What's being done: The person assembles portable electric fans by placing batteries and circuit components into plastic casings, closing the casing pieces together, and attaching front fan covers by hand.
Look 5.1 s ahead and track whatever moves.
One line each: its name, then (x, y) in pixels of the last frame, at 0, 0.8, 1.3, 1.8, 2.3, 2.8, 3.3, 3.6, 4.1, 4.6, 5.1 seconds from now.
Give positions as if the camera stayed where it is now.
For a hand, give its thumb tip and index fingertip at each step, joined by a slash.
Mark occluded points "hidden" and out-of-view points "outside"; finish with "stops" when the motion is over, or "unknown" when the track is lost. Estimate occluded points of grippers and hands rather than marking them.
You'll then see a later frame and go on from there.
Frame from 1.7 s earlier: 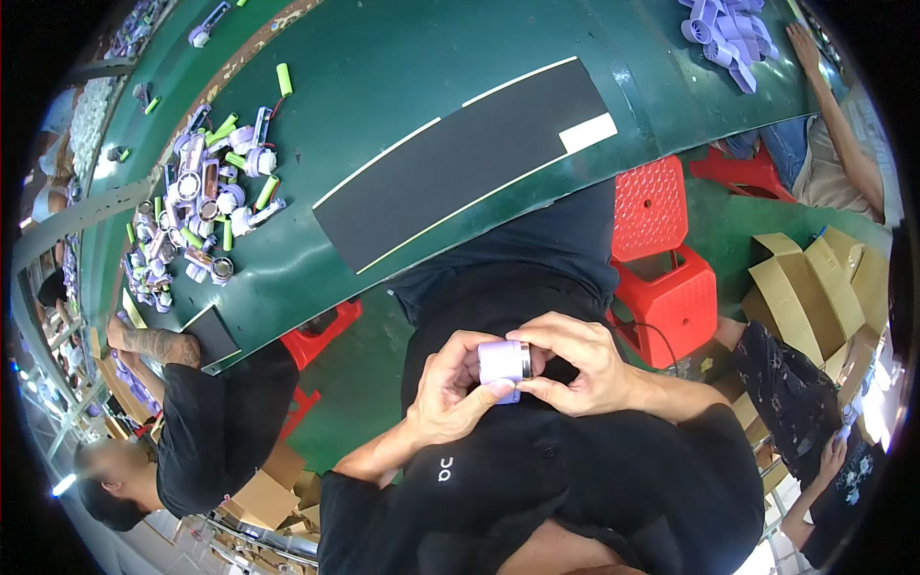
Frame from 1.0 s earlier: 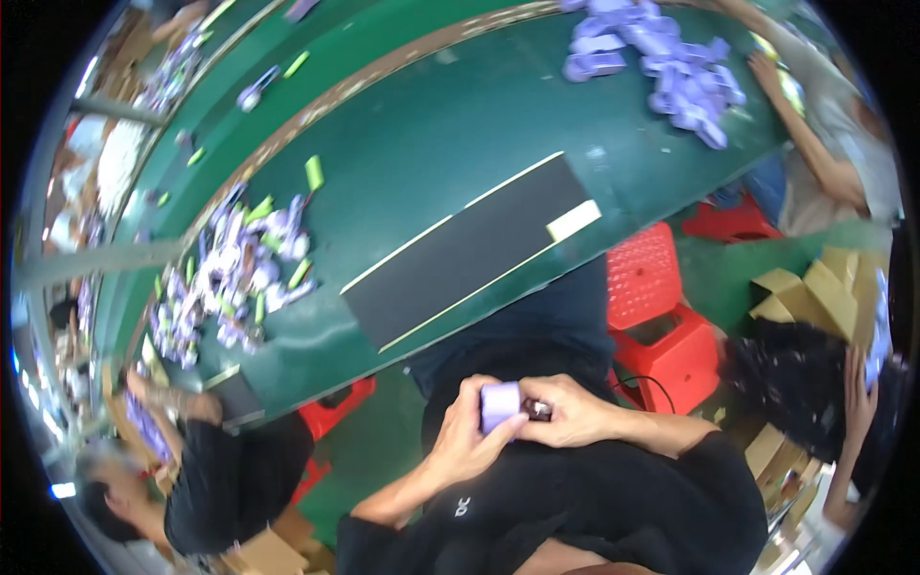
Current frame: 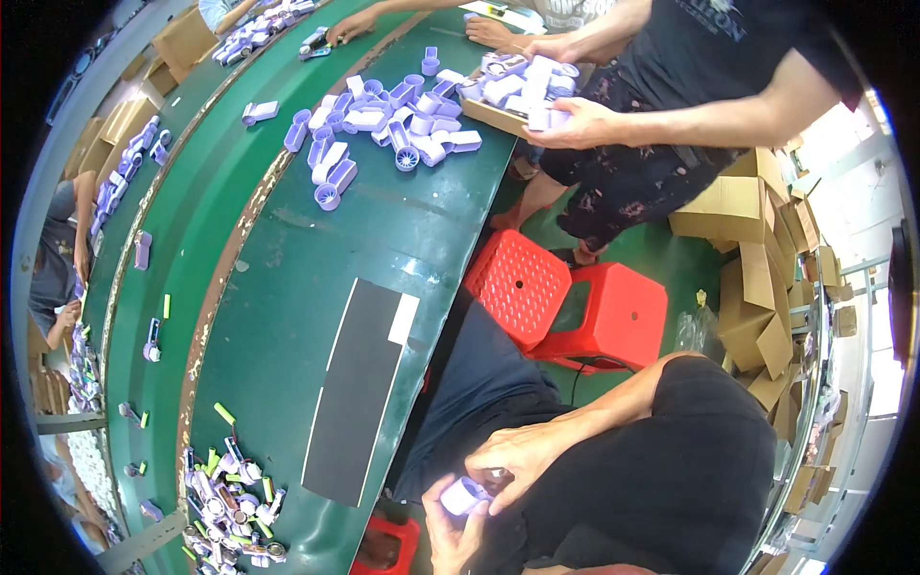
purple plastic fan casing: (460, 499) (482, 507) (477, 510) (479, 507) (476, 518) (368, 458) (344, 467) (340, 458) (357, 447) (373, 463) (380, 461)
fan motor and circuit board assembly: (477, 493) (498, 498) (491, 498) (494, 497) (495, 498) (392, 417) (379, 400) (372, 396) (367, 383) (357, 387) (355, 383)
round metallic front fan cover: (497, 477) (510, 487) (506, 483) (513, 480) (525, 477) (428, 403) (413, 388) (405, 385) (403, 379) (397, 378) (395, 381)
left hand: (486, 504)/(448, 481) (502, 510)/(469, 490) (508, 511)/(470, 495) (504, 513)/(471, 493) (504, 513)/(471, 498) (365, 461)/(326, 419) (352, 468)/(295, 431) (363, 452)/(295, 425) (394, 439)/(317, 423) (403, 436)/(334, 445) (411, 433)/(338, 446)
right hand: (496, 512)/(487, 489) (509, 510)/(500, 481) (504, 508)/(493, 490) (510, 511)/(505, 487) (517, 504)/(506, 487) (404, 438)/(401, 427) (387, 407)/(374, 408) (380, 402)/(368, 406) (375, 401)/(365, 401) (365, 401)/(353, 398) (366, 404)/(354, 399)

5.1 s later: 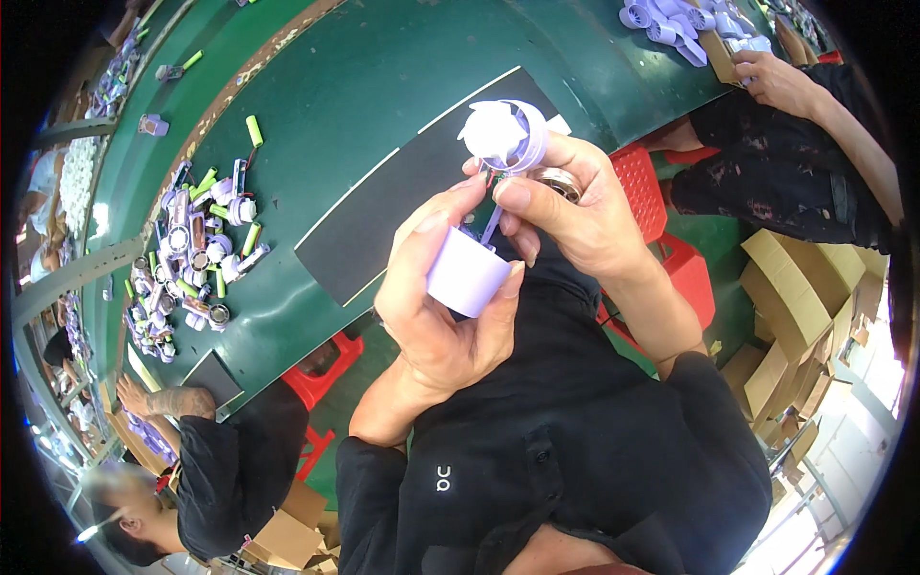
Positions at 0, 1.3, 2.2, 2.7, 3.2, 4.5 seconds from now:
purple plastic fan casing: (467, 272) (417, 233) (422, 267) (425, 242) (411, 232) (472, 261)
fan motor and circuit board assembly: (500, 151) (453, 223) (456, 254) (468, 211) (455, 228) (507, 269)
round metallic front fan cover: (558, 184) (557, 202) (547, 209) (542, 213) (531, 226) (542, 212)
left hand: (519, 259)/(437, 214) (423, 225)/(437, 177) (422, 226)/(459, 197) (450, 251)/(399, 182) (429, 246)/(381, 180) (497, 278)/(491, 209)
right hand: (500, 185)/(477, 171) (525, 232)/(464, 153) (492, 243)/(454, 202) (469, 242)/(472, 181) (464, 251)/(443, 187) (483, 230)/(468, 196)

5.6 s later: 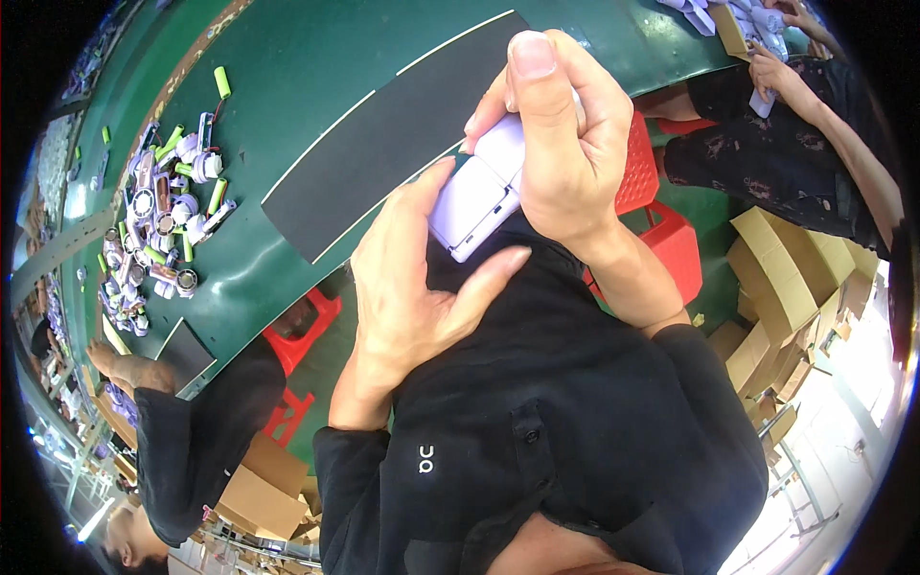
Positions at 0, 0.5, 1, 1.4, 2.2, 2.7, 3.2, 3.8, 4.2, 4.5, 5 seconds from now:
purple plastic fan casing: (474, 191) (482, 189) (481, 198) (466, 177) (442, 176) (453, 169) (467, 150) (467, 150) (479, 132) (460, 153) (347, 177)
fan motor and circuit board assembly: (492, 221) (493, 219) (504, 223) (486, 200) (465, 152) (475, 209) (497, 178) (495, 177) (511, 162) (488, 191) (342, 159)
round metallic front fan cover: (578, 112) (589, 110) (605, 114) (526, 59) (520, 67) (516, 71) (505, 60) (499, 63) (497, 56) (494, 54) (419, 61)
left hand: (501, 239)/(452, 163) (508, 233)/(459, 156) (490, 239)/(439, 162) (482, 221)/(438, 152) (387, 183)/(447, 188) (491, 220)/(441, 164) (501, 214)/(441, 156) (509, 201)/(423, 214) (523, 183)/(441, 198) (469, 188)/(398, 110) (303, 159)/(348, 147)
right hand: (526, 49)/(497, 106) (529, 45)/(505, 102) (556, 21)/(527, 105) (469, 7)/(476, 79) (400, 30)/(424, 98) (472, 35)/(457, 67) outside/(456, 54) outside/(443, 73) (494, 13)/(464, 54) (435, 47)/(434, 65) (416, 75)/(421, 12)

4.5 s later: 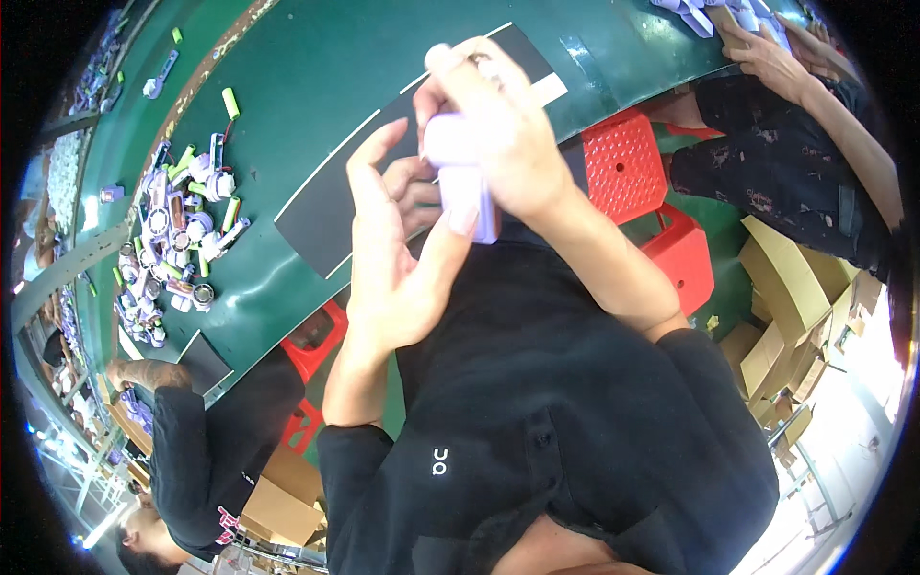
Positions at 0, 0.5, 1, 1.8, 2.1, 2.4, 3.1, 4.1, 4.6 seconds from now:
purple plastic fan casing: (460, 172) (353, 198) (326, 182) (460, 311) (440, 302) (348, 242) (332, 226) (461, 338) (446, 281)
fan motor and circuit board assembly: (489, 208) (347, 181) (369, 183) (481, 305) (455, 290) (370, 226) (352, 204) (490, 340) (472, 278)
round metallic front fan cover: (489, 72) (419, 78) (379, 87) stops
left hand: (470, 207)/(399, 131) (309, 182)/(352, 169) (343, 176)/(298, 155) (497, 331)/(454, 299) (478, 309)/(432, 288) (356, 236)/(381, 226) (327, 209)/(364, 197) (496, 353)/(460, 316) (473, 293)/(459, 262)
right hand: (429, 70)/(430, 86) (416, 93)/(416, 30) (417, 233)/(367, 167) (509, 318)/(490, 312) (492, 313)/(471, 296) (448, 232)/(410, 217) (401, 225)/(369, 194) (510, 359)/(440, 304) (487, 305)/(453, 253)

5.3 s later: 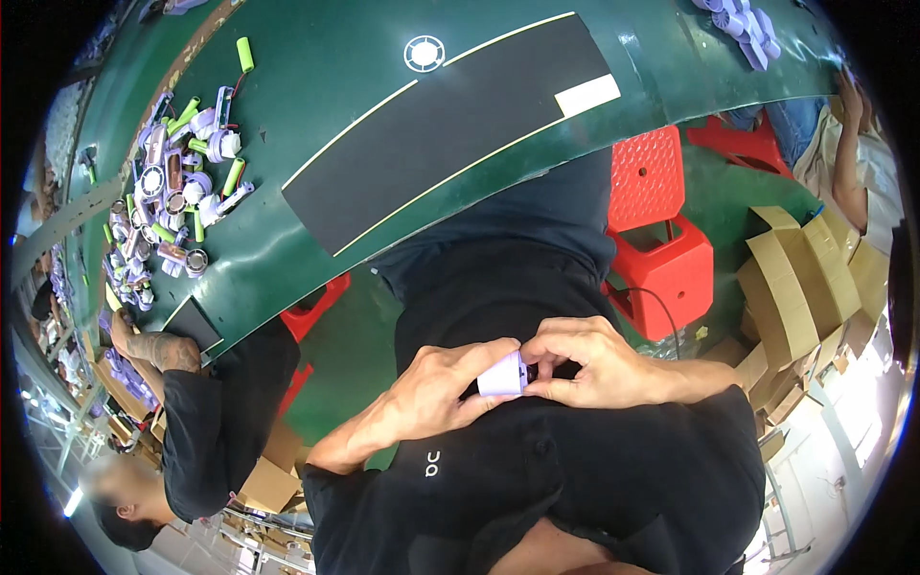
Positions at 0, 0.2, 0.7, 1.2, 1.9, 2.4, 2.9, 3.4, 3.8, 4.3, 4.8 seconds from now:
purple plastic fan casing: (500, 377) (494, 355) (508, 373) (508, 373) (513, 379) (470, 316) (389, 230) (384, 242) (378, 241) (423, 210) (434, 214)
fan motor and circuit board assembly: (523, 375) (517, 352) (531, 374) (531, 374) (536, 379) (540, 306) (546, 192) (541, 186) (541, 208) (528, 204) (527, 218)
left hand: (507, 392)/(515, 340) (510, 382)/(499, 331) (523, 400)/(498, 361) (520, 401)/(505, 362) (523, 399)/(505, 360) (514, 341)/(477, 282) (464, 279)/(378, 146) (486, 263)/(352, 154) (481, 273)/(314, 155) (485, 282)/(379, 131) (471, 262)/(368, 148)
right hand: (531, 386)/(527, 360) (526, 371)/(512, 333) (529, 390)/(508, 345) (534, 389)/(509, 348) (538, 392)/(514, 355) (540, 331)/(525, 265) (562, 195)/(528, 147) (564, 176)/(515, 151) (558, 228)/(508, 135) (533, 185)/(508, 135) (540, 271)/(483, 159)

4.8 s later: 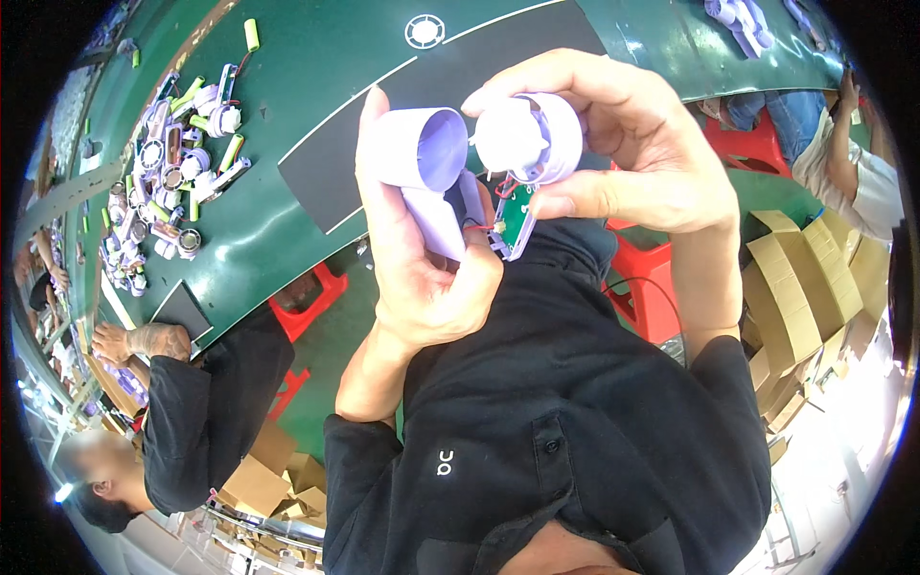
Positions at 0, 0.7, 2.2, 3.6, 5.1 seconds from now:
purple plastic fan casing: (428, 172) (430, 154) (545, 168) (381, 144) (375, 136)
fan motor and circuit board assembly: (525, 161) (501, 144) (580, 197) (359, 138) (370, 130)
round metallic front fan cover: (424, 32) (424, 32) (424, 32) (433, 6) (493, 51)
left hand: (467, 229)/(364, 103) (454, 235)/(449, 107) (523, 242)/(452, 147) (374, 181)/(413, 122) (359, 172)/(375, 107)
right hand: (540, 221)/(479, 102) (509, 162)/(481, 80) (656, 28)/(573, 75) (448, 25)/(436, 4) (525, 44)/(482, 20)

